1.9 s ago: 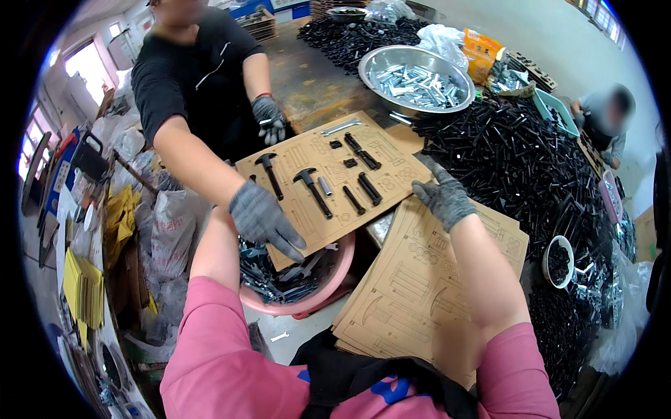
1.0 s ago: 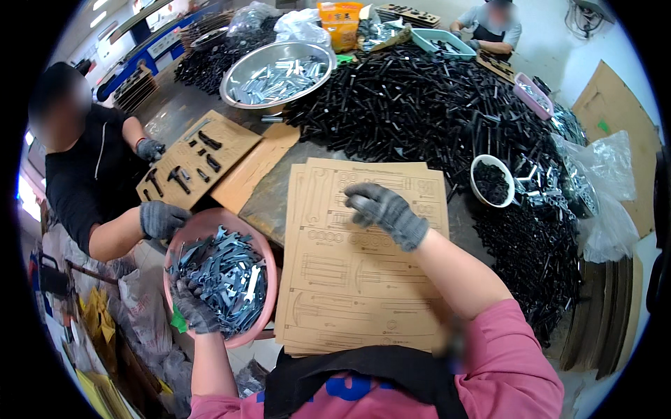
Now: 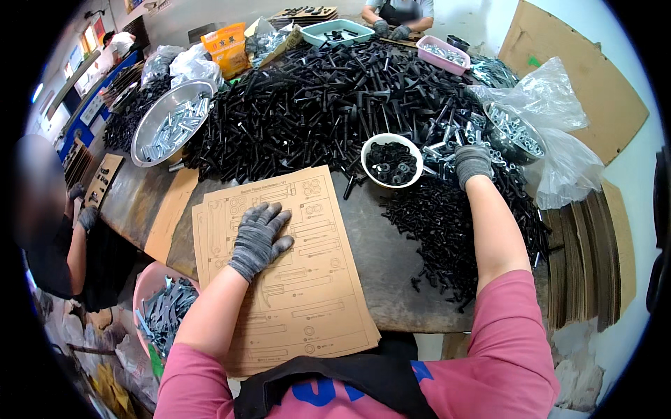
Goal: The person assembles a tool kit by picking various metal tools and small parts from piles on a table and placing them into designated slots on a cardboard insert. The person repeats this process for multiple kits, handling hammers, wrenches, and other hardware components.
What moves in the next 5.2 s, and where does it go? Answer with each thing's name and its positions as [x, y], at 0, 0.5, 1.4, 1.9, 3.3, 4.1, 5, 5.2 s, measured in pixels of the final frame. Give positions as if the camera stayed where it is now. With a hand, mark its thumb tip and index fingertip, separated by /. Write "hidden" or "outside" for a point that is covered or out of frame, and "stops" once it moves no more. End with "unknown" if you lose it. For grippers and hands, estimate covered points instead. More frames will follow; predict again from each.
silver metal sleeve: hidden [361, 203] [289, 272] stops
pair of long black bolts: hidden hidden hidden hidden [435, 188] [304, 218] [314, 223] [310, 225]
thin black bolt: hidden hidden hidden hidden [513, 225] [315, 241] [317, 235] [316, 243]
left hand: [289, 241]/[285, 214] [290, 234]/[287, 210] [279, 219]/[279, 207] [465, 307]/[464, 293] [429, 190]/[423, 182] [292, 220]/[291, 209] [303, 244]/[306, 233] [301, 249]/[308, 238]
right hand: [462, 154]/[462, 154] [378, 194]/[376, 185] [446, 265]/[447, 253] [493, 268]/[508, 259] [518, 230]/[522, 222] [339, 243]/[336, 228] [371, 237]/[369, 225] [374, 237]/[371, 228]

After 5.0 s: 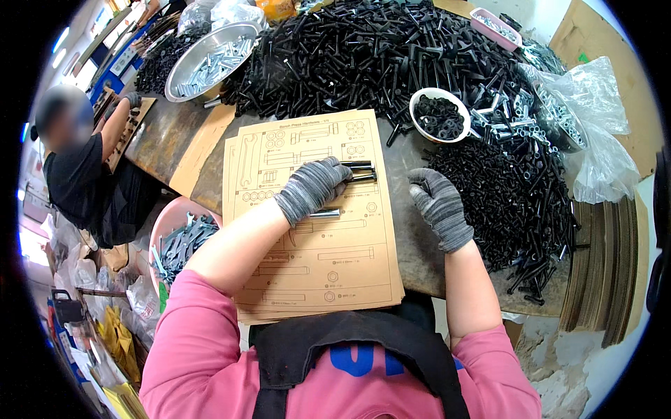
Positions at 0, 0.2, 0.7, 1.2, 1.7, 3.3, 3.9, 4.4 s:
black hex bolt: hidden hidden hidden [298, 282] [278, 295] stops
left hand: [341, 188]/[346, 177] [339, 192]/[347, 182] [337, 175]/[341, 156] [338, 170]/[343, 148] [338, 166]/[343, 146] [333, 176]/[337, 162] [332, 172]/[337, 161] [324, 162]/[330, 150]
right hand: [412, 190]/[411, 177] [415, 190]/[413, 180] [420, 185]/[422, 180] [314, 283]/[310, 271] [298, 300]/[296, 291] [408, 81]/[424, 76] [427, 38]/[430, 42] [340, 165]/[344, 147]

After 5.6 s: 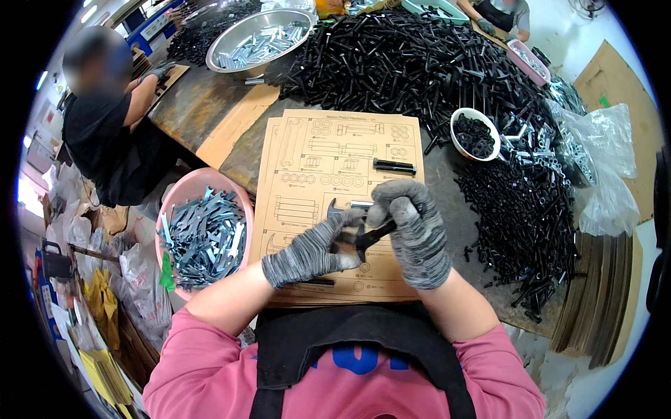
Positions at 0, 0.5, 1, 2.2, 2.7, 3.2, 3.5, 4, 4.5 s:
black hammer-shaped T-handle pin: [380, 233] [292, 242] [295, 253] stops
left hand: [359, 264]/[364, 212] [272, 249]/[276, 228] [275, 272]/[277, 241] [463, 252]/[464, 249] [419, 198]/[427, 194] [341, 158]/[343, 152] [346, 166]/[343, 154] [340, 175]/[343, 160] [354, 172]/[351, 160]
right hand: [394, 200]/[384, 191] [338, 252]/[335, 239] [349, 260]/[349, 249] [477, 260]/[480, 255] [479, 242]/[480, 230] [372, 160]/[366, 154] [361, 153]/[359, 150] [370, 161]/[366, 152] [369, 157]/[367, 151]

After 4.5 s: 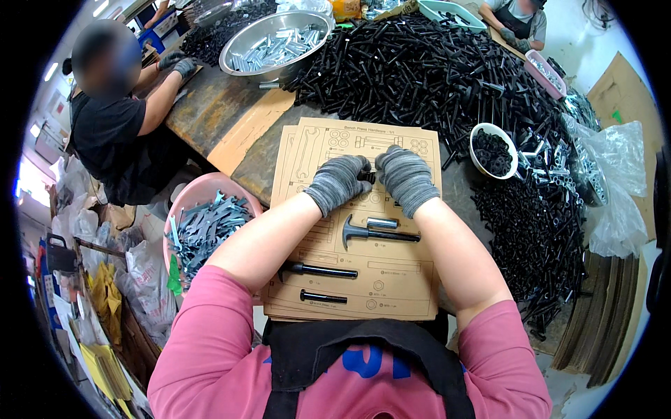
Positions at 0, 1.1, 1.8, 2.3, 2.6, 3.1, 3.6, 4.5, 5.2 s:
bunch of small black screws: hidden hidden hidden [398, 185] [328, 175] stops
left hand: [369, 185]/[366, 173] [482, 242]/[494, 235] [473, 246]/[477, 239] [388, 194]/[395, 185] [316, 177]/[328, 170] [333, 168]/[345, 155] [329, 186]/[326, 170] [332, 131]/[331, 111] [346, 74]/[353, 70]
right hand: [385, 171]/[383, 164] [482, 273]/[488, 265] [484, 273]/[483, 265] [483, 259]/[485, 257] [463, 228]/[464, 220] [342, 167]/[341, 166] [346, 171]/[346, 164] [426, 112]/[411, 93] [411, 99]/[411, 89]

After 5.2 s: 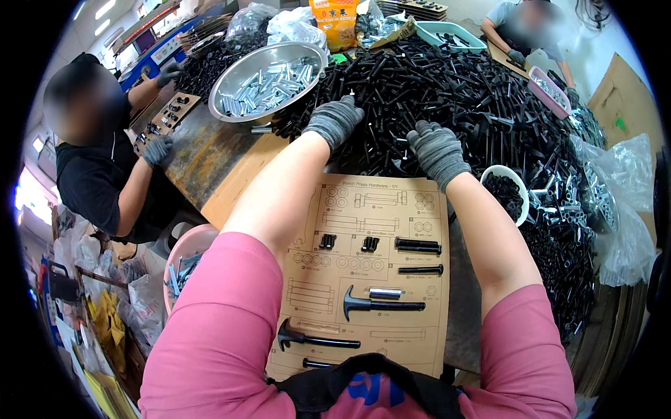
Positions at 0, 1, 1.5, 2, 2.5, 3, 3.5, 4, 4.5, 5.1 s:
pair of black hex bolts: hidden [327, 210] [330, 213] [342, 219] stops
flat silver wrench: hidden hidden hidden hidden hidden hidden hidden [242, 286] [318, 283] [306, 196]
left hand: [343, 117]/[351, 111] [314, 200]/[313, 187] [318, 217]/[328, 201] [329, 222]/[342, 208] [223, 238]/[223, 232] [260, 280]/[256, 271] [260, 280]/[258, 272] [221, 276]/[224, 270] [306, 280]/[295, 240] [294, 217]/[295, 206]
right hand: [415, 144]/[414, 132] [387, 223]/[392, 204] [394, 222]/[389, 206] [383, 226]/[382, 212] [414, 229]/[411, 211] [422, 260]/[418, 239] [422, 272]/[416, 251] [300, 299]/[298, 266] [322, 306]/[317, 280] [471, 194]/[472, 185]

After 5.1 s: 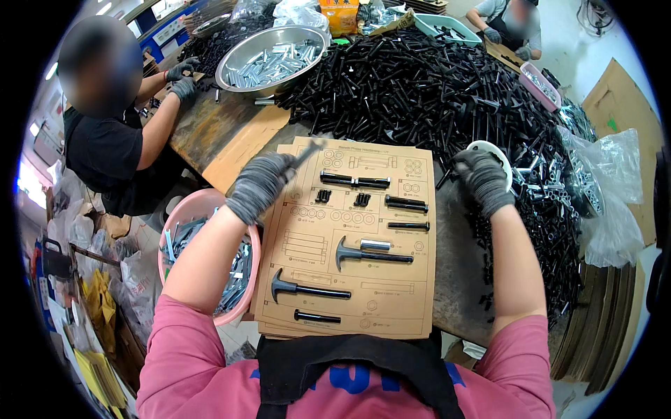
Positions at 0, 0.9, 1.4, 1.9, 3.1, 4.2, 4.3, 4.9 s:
flat silver wrench: [304, 157] [301, 169] [297, 175] [292, 183] stops
left hand: [291, 176]/[293, 167] [306, 179]/[295, 174] [336, 158]/[339, 138] [330, 148]/[326, 143] [318, 159]/[324, 153] [324, 163]/[327, 156] [322, 159]/[323, 152] [255, 292]/[249, 266]
right hand: [455, 164]/[457, 157] [476, 143]/[477, 139] [346, 151]/[340, 145] [341, 152]/[345, 149] [345, 155]/[340, 151] [456, 142]/[455, 135] [468, 143]/[469, 136] [438, 256]/[435, 239]

